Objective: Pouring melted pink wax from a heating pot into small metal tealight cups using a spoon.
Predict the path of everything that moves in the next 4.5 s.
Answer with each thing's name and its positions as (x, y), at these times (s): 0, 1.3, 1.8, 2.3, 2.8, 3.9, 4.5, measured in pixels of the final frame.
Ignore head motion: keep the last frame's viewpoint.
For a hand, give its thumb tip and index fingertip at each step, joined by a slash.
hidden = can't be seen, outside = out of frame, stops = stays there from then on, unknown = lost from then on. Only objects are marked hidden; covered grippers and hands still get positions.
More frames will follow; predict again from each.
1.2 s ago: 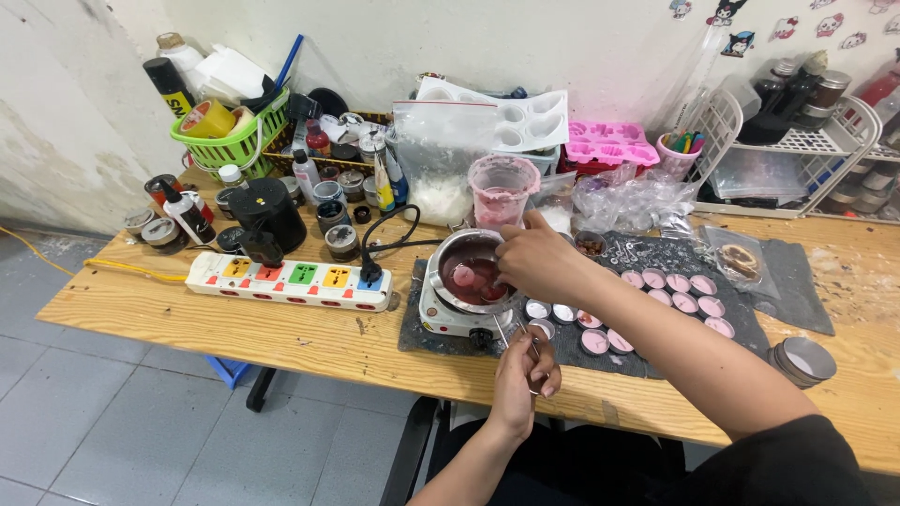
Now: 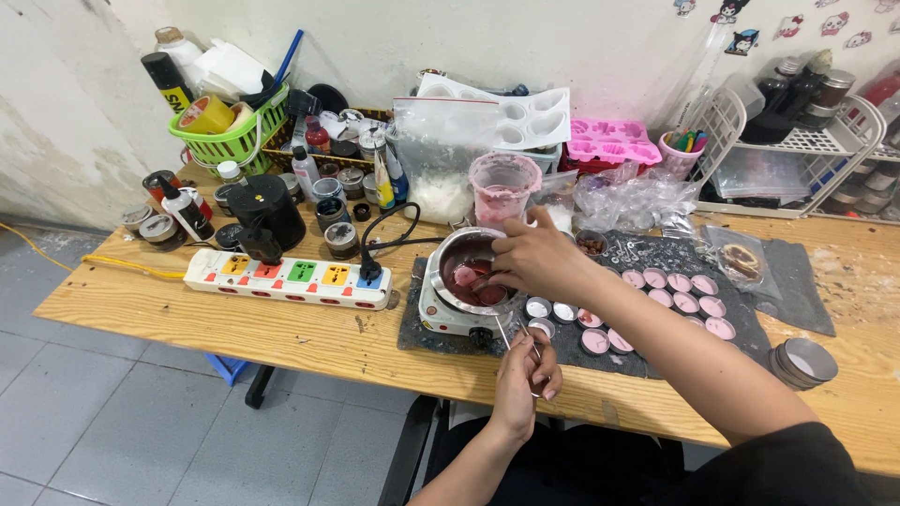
small metal spoon: (487, 282) (511, 268) (620, 227) (614, 227) (509, 277) (534, 276) (539, 276)
left hand: (524, 337)/(545, 343) (522, 337)/(546, 347) (527, 337)/(549, 347) (526, 336)/(550, 348) (531, 336)/(550, 349) (523, 316)/(541, 324) (523, 319)/(542, 328)
right hand: (495, 285)/(503, 274) (519, 264)/(528, 259) (637, 231)/(645, 232) (634, 238)/(644, 233) (518, 290)/(538, 278) (556, 292)/(564, 290) (562, 298)/(567, 296)

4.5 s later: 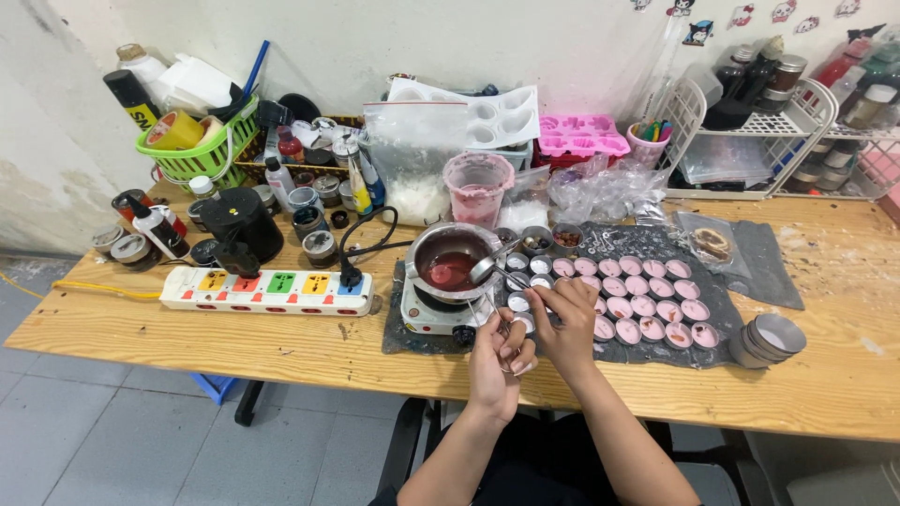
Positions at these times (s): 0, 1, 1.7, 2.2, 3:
small metal spoon: (505, 274) (566, 275) (518, 269) (482, 265) (463, 267)
right hand: (528, 293)/(533, 291) (584, 287)/(592, 284) (562, 309)/(577, 305) (491, 266)/(507, 258) (470, 265)/(484, 258)

